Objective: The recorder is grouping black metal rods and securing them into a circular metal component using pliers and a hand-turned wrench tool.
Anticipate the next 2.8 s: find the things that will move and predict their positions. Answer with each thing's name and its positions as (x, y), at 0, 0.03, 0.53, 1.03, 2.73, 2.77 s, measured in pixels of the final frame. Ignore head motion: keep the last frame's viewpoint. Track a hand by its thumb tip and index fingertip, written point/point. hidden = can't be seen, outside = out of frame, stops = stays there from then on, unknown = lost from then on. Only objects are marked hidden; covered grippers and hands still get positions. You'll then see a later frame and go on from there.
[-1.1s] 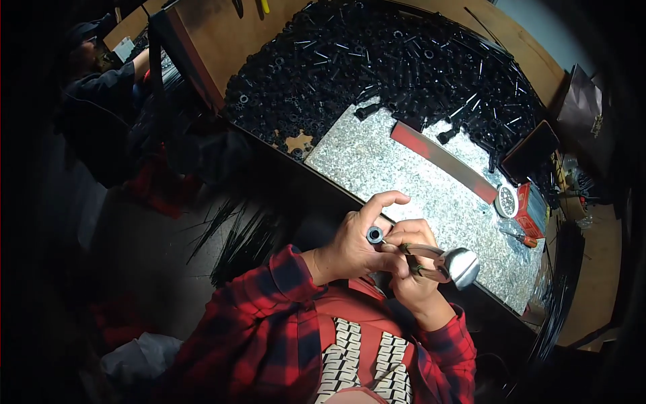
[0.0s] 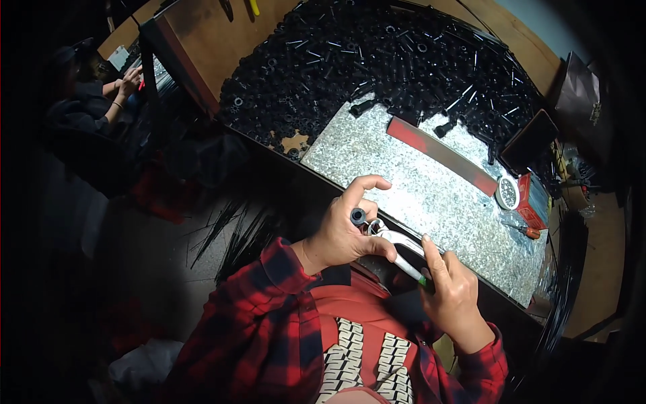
silver pliers with green grips: (400, 247) (399, 247) (421, 246) (404, 247) (405, 263) (404, 263)
circular hub with black rods: (358, 216) (358, 216) (373, 223) (362, 222) (365, 236) (364, 235)
left hand: (395, 264)/(384, 184) (396, 262)/(384, 183) (412, 260)/(393, 189) (400, 262)/(384, 187) (400, 278)/(400, 209) (399, 275)/(399, 209)
right hand: (432, 280)/(426, 238) (432, 279)/(427, 237) (437, 271)/(441, 240) (436, 277)/(431, 234) (445, 289)/(431, 252) (443, 290)/(429, 252)

